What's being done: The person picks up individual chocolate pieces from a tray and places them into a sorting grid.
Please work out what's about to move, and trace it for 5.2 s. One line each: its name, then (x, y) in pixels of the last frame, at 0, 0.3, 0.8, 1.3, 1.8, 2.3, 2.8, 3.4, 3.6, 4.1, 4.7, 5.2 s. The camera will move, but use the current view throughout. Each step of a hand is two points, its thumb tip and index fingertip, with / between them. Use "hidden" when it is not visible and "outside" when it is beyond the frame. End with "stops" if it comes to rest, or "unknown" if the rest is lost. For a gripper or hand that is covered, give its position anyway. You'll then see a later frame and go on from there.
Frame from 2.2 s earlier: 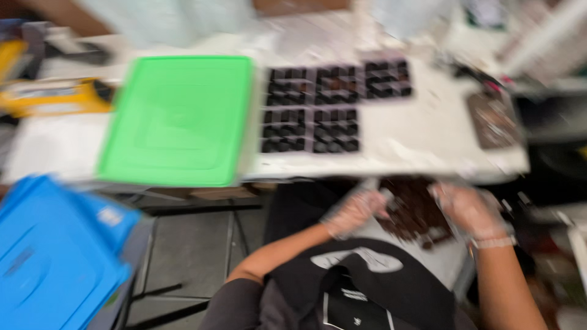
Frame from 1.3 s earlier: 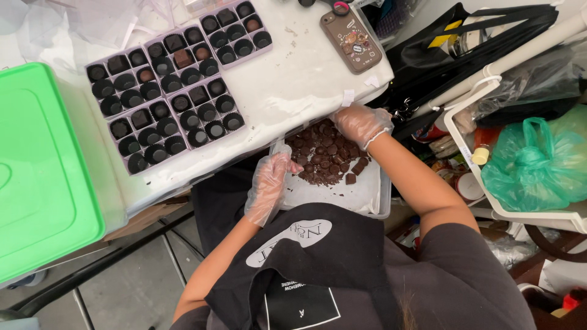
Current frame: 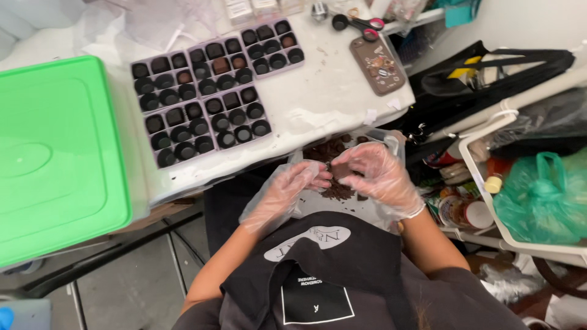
square brown chocolate: (341, 171) (321, 176) (323, 181) (319, 184) (321, 185) (322, 186) (315, 184) (315, 194) (317, 195) (315, 196) stops
left hand: (313, 170)/(323, 166) (336, 189)/(335, 165) (324, 181)/(337, 175) (329, 185)/(325, 193) (326, 191)/(317, 199) (324, 177)/(316, 188) (320, 180)/(320, 186) (303, 188)/(312, 204) (309, 194)/(311, 198) (307, 192)/(316, 192) (307, 204)/(323, 194) (313, 191)/(314, 202)
right hand: (340, 182)/(350, 153) (326, 189)/(328, 172) (326, 191)/(317, 188) (322, 190)/(311, 194) (315, 191)/(315, 188) (321, 177)/(314, 177) (319, 193)/(317, 179) (321, 204)/(322, 185) (321, 201)/(320, 186) (318, 197)/(315, 195) (321, 201)/(316, 188) (318, 204)/(316, 190)

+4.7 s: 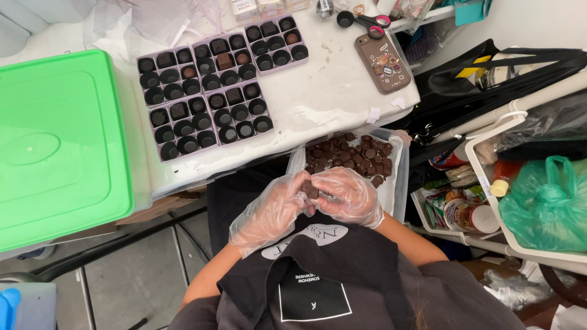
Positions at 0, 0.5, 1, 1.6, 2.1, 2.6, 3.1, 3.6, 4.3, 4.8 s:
square brown chocolate: hidden hidden hidden hidden hidden hidden (315, 180) (305, 176) stops
left hand: (304, 200)/(320, 190) (310, 187)/(311, 198) (311, 170)/(312, 182) (305, 163)/(297, 190) (305, 162)/(296, 188) (296, 172)/(301, 177) (309, 174)/(320, 167) (305, 171)/(311, 180) (292, 164)/(314, 161) (291, 167)/(308, 154)
right hand: (318, 198)/(313, 184) (315, 200)/(312, 186) (363, 170)/(362, 159) (375, 153)/(371, 145) (378, 148)/(376, 144) (367, 163)/(371, 156) (307, 191)/(307, 176) (295, 186)/(294, 162) (294, 182)/(292, 166) (299, 174)/(293, 170)

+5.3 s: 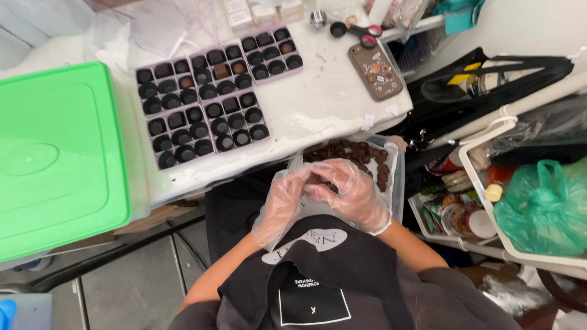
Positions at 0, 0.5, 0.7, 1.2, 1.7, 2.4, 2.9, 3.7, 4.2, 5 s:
square brown chocolate: (315, 179) (282, 43) (271, 44) (272, 51) stops
left hand: (313, 173)/(325, 165) (309, 183)/(313, 184) (303, 182)/(309, 184) (302, 182)/(307, 183) (304, 180)/(307, 183) (305, 181)/(307, 185) (300, 169)/(310, 168) (315, 170)/(319, 161) (339, 189)/(335, 156) (328, 189)/(335, 169)
right hand: (313, 185)/(312, 168) (282, 49)/(273, 36) (271, 48)/(262, 41) (274, 54)/(263, 55) (272, 60)/(261, 52) (266, 44)/(265, 54) (388, 131)/(391, 136) (379, 158)/(384, 152) (343, 187)/(340, 163) (337, 189)/(336, 179)

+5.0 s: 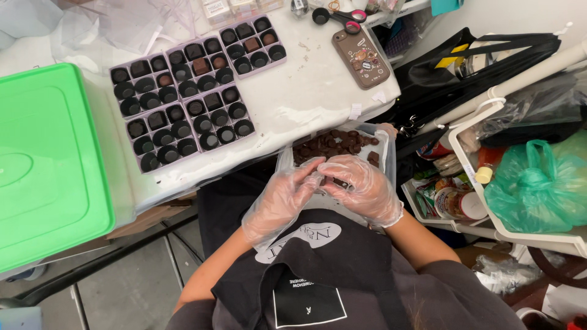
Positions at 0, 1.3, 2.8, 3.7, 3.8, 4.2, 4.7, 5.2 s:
square brown chocolate: (322, 179) (321, 172) (314, 179) (274, 141) (260, 141) (178, 92) (125, 76) (138, 77)
left hand: (315, 181)/(321, 161) (320, 177)/(315, 165) (317, 182)/(318, 170) (293, 168)/(304, 164) (294, 169)/(303, 167) (297, 171)/(301, 165) (291, 172)/(299, 169) (291, 171)/(300, 169)
right hand: (323, 181)/(321, 171) (326, 157)/(321, 163) (312, 189)/(311, 179) (276, 151)/(270, 131) (263, 151)/(255, 130) (176, 105)/(162, 85) (126, 84)/(127, 83) (140, 85)/(134, 76)

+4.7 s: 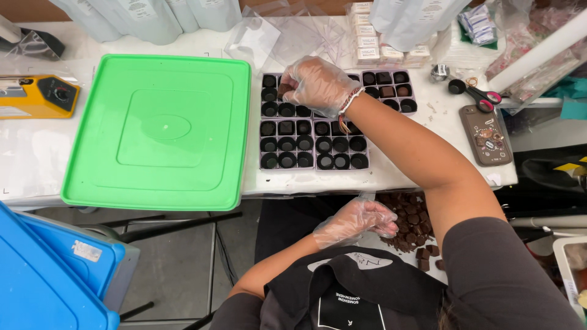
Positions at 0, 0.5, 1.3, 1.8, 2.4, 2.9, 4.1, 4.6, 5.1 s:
left hand: (391, 220)/(393, 218) (391, 219)/(394, 219) (390, 219)/(394, 219) (390, 220)/(393, 219) (396, 204)/(395, 205) (396, 204)/(396, 206) (425, 237)/(422, 215) (422, 233)/(419, 214) (421, 245)/(421, 220)
right hand: (286, 97)/(286, 96) (288, 99)/(286, 91) (290, 95)/(286, 100) (330, 100)/(324, 101) (473, 212)/(470, 214) (457, 223)/(457, 220) (443, 217)/(444, 210) (457, 235)/(456, 235) (445, 240)/(430, 222)

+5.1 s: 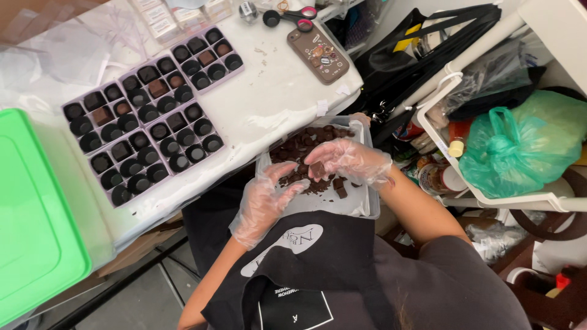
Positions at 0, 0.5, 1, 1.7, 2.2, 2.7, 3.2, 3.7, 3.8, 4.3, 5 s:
square brown chocolate: (316, 171) (286, 175) (283, 181) (283, 180) (297, 179) hidden hidden hidden hidden hidden hidden
square brown chocolate: hidden hidden hidden hidden (354, 162) (348, 154) (310, 171) (304, 174) (300, 172) (293, 175) (291, 178)
left hand: (303, 189)/(296, 166) (292, 183)/(287, 166) (292, 183)/(282, 172) (289, 181)/(281, 170) (301, 184)/(296, 172) (304, 195)/(300, 183) (307, 183)/(303, 166) (305, 183)/(298, 170) (302, 182)/(296, 169) (299, 180)/(293, 170) (284, 167)/(285, 187)
right hand: (324, 171)/(307, 161) (290, 173)/(279, 164) (289, 179)/(275, 167) (284, 177)/(276, 168) (351, 135)/(350, 135) (346, 166)/(347, 156) (310, 164)/(304, 160) (298, 172)/(293, 166) (295, 182)/(290, 167) (294, 163)/(287, 162) (294, 186)/(291, 170)

